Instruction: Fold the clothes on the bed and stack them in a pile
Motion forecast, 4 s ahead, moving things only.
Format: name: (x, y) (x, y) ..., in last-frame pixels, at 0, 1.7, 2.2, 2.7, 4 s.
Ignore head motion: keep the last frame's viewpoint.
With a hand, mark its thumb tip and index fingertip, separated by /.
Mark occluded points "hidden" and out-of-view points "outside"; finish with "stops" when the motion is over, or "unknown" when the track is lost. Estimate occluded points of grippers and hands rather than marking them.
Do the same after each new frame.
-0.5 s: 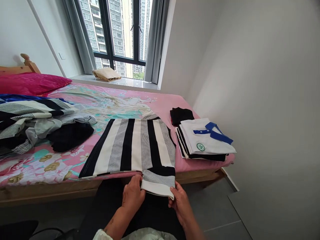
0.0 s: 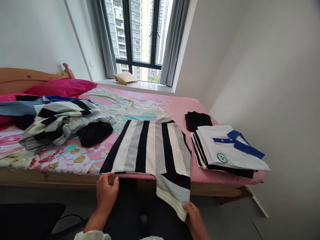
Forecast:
black and cream striped T-shirt: (149, 151) (148, 139) (148, 144) (145, 143) (143, 143)
right hand: (182, 202)/(180, 201) (184, 148)/(184, 150) (186, 157)/(188, 159) (189, 159)/(189, 158) (183, 155)/(183, 152)

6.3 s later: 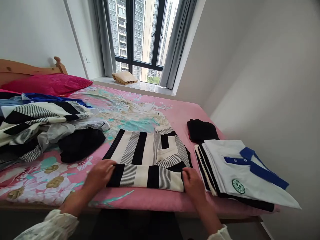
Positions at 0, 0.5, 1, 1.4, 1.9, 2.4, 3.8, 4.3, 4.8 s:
black and cream striped T-shirt: (147, 161) (144, 162) (142, 163) (147, 160) (144, 160) (145, 161) (140, 167) (144, 166) (144, 164)
left hand: (115, 168)/(117, 163) (134, 175)/(134, 162) (164, 170)/(164, 157) (141, 141)/(141, 136) (126, 133)/(127, 131) (125, 134)/(126, 131) (109, 160)/(112, 157) (110, 165)/(113, 162) (118, 174)/(123, 163)
right hand: (183, 173)/(181, 171) (163, 169)/(164, 161) (167, 157)/(168, 151) (161, 160)/(165, 151) (165, 139)/(165, 138) (169, 124)/(170, 126) (176, 171)/(174, 168) (184, 188)/(178, 188) (152, 175)/(156, 163)

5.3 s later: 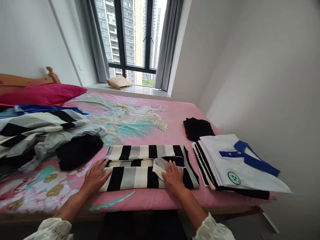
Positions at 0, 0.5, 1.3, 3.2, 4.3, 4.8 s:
black and cream striped T-shirt: (147, 167) (146, 170) (146, 170) (143, 164) (170, 161) (172, 161)
left hand: (109, 171)/(107, 161) (101, 177)/(95, 181) (97, 185)/(89, 189) (113, 153)/(109, 158) (182, 151)/(180, 149) (187, 151)/(184, 149)
right hand: (164, 172)/(166, 163) (143, 178)/(144, 167) (172, 190)/(173, 181) (170, 190)/(169, 178) unknown

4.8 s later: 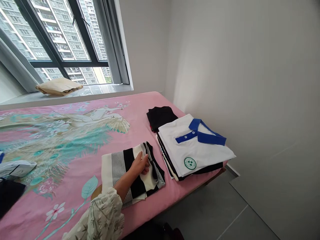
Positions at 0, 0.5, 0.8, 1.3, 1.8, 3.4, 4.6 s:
black and cream striped T-shirt: (131, 173) (131, 174) (128, 179) (126, 180) (129, 181) (107, 188) (102, 202)
left hand: (146, 155)/(145, 152) (147, 181)/(145, 164) (117, 183)/(121, 171) (114, 220)/(120, 201) (114, 178)/(113, 167) outside/(84, 229) outside

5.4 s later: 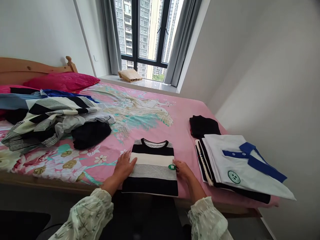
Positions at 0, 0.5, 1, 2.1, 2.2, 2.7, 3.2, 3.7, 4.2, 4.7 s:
left hand: (138, 159)/(135, 152) (134, 155)/(134, 152) (139, 146)/(139, 147) (127, 187)/(128, 187) (129, 187)/(127, 191) (130, 185)/(127, 190) (126, 184)/(125, 191) (133, 177)/(135, 167) (132, 160)/(131, 154) (131, 161)/(130, 158)
right hand: (172, 160)/(171, 162) (172, 156)/(171, 157) (172, 149)/(172, 153) (180, 180)/(178, 179) (178, 176)/(177, 176) (169, 148)/(172, 149) (167, 151)/(169, 148) (158, 171)/(161, 162) (169, 166)/(170, 163) (136, 152)/(138, 155)

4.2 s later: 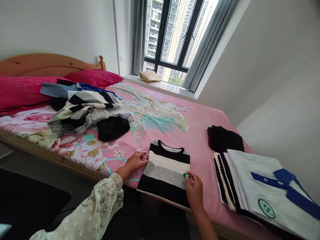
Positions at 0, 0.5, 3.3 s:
left hand: (149, 160)/(147, 153) (147, 161)/(146, 158) (145, 177)/(151, 176)
right hand: (186, 175)/(186, 172) (153, 153)/(155, 156) (157, 162)/(157, 161)

